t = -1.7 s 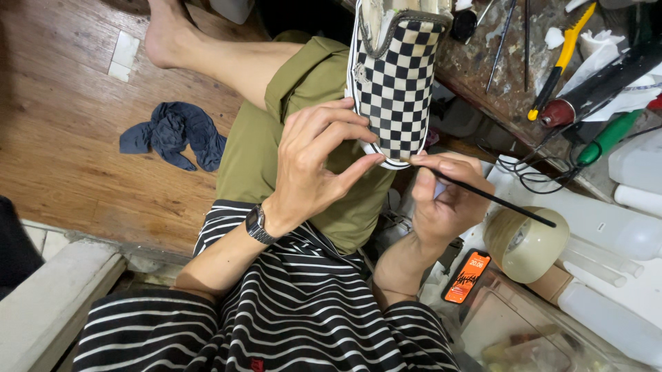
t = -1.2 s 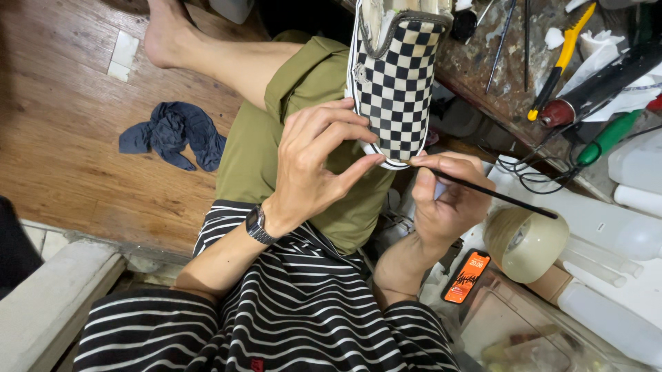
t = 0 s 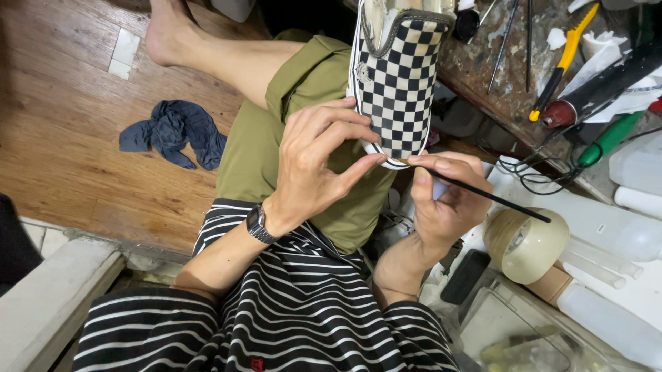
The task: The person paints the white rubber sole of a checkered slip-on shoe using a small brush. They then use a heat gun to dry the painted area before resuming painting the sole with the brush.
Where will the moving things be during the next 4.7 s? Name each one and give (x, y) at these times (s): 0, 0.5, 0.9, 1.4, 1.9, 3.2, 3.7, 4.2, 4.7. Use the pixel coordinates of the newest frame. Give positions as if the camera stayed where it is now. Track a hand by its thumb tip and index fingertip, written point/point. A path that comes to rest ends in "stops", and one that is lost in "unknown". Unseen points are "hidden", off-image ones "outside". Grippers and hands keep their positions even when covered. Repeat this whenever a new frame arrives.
thin black paintbrush: (476, 190) (477, 191) (481, 190) (482, 187) (480, 186) (539, 164) (551, 88) (548, 47) (547, 43)
left hand: (386, 154)/(376, 139) (386, 154)/(376, 139) (386, 154)/(376, 139) (386, 154)/(376, 139) (385, 154)/(375, 138) (330, 113)/(325, 104) (371, 166)/(372, 153) (376, 162)/(378, 151) (377, 163)/(376, 151)
right hand: (419, 164)/(439, 167) (420, 165)/(441, 166) (421, 162)/(440, 165) (423, 162)/(442, 165) (422, 158)/(441, 161) (533, 148)/(525, 138) (520, 67)/(518, 60) (509, 37)/(508, 33) (505, 38)/(505, 33)

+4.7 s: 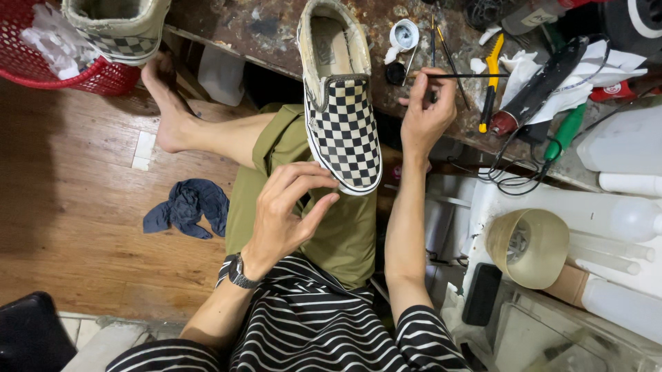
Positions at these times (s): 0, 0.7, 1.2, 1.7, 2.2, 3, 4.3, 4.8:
thin black paintbrush: (457, 75) (445, 174) (440, 213) (447, 174) (435, 180) (432, 183) (430, 184) (426, 186)
right hand: (424, 78)/(424, 75) (429, 162)/(438, 162) (394, 194)/(411, 193) (386, 176)/(406, 173) (375, 175)/(390, 174) (375, 177)/(388, 176) (375, 178)/(386, 176) (370, 178)/(382, 178)

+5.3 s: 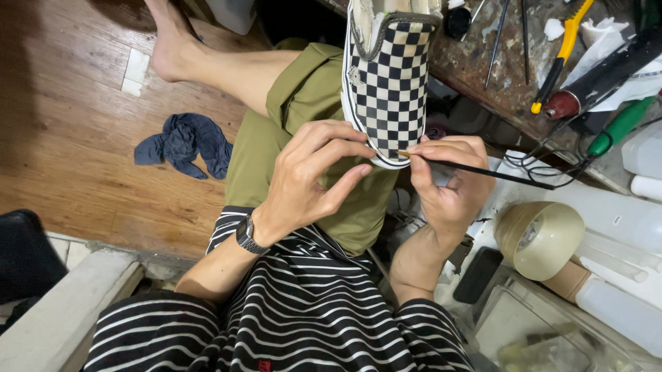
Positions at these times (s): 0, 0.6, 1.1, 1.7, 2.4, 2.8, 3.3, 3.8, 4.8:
thin black paintbrush: (477, 170) (604, 212) (642, 208) outside (632, 279) (586, 271) (563, 277) (557, 284) (573, 287)
black heat gun with red nozzle: (607, 75) (607, 75) (609, 67) (649, 143) (588, 201) (582, 196) (570, 208) (563, 218) (574, 221)
left hand: (371, 164)/(373, 156) (361, 160)/(359, 145) (344, 157)/(344, 144) (345, 155)/(344, 143) (356, 163)/(355, 146) (359, 161)/(359, 147) (377, 175)/(378, 151) (373, 177)/(374, 147) (241, 32)/(254, 27)
right hand: (411, 150)/(423, 149) (589, 168)/(586, 180) (625, 33)/(647, 59) outside outside (632, 236)/outside (596, 244)/outside (586, 257)/outside (621, 256)/outside

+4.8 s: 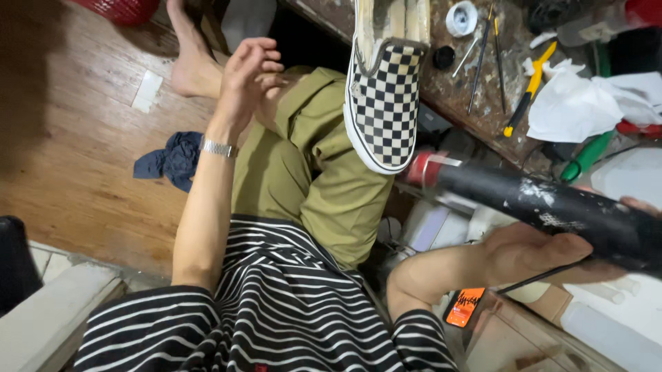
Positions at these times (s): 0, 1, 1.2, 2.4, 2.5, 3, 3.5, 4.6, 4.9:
thin black paintbrush: (550, 272) (556, 277) (558, 273) (570, 236) (568, 233) (572, 231) (592, 248) (568, 261) (564, 260)
black heat gun with red nozzle: (546, 207) (549, 200) (545, 196) (590, 170) (593, 163) (553, 161) (575, 169) (560, 187) (566, 186)
left hand: (262, 49)/(273, 47) (367, 142)/(372, 132) (368, 144)/(375, 131) (367, 146)/(370, 136) (366, 146)/(367, 134) (387, 134)/(401, 114) (384, 108)/(400, 95) (417, 116)/(423, 106) (412, 121)/(417, 112)
right hand: (588, 240)/(636, 232) (607, 248)/(661, 256) (606, 247)/outside (551, 188)/outside (559, 182)/outside (593, 178)/outside (632, 202)/outside (601, 215)/outside (589, 214)/outside

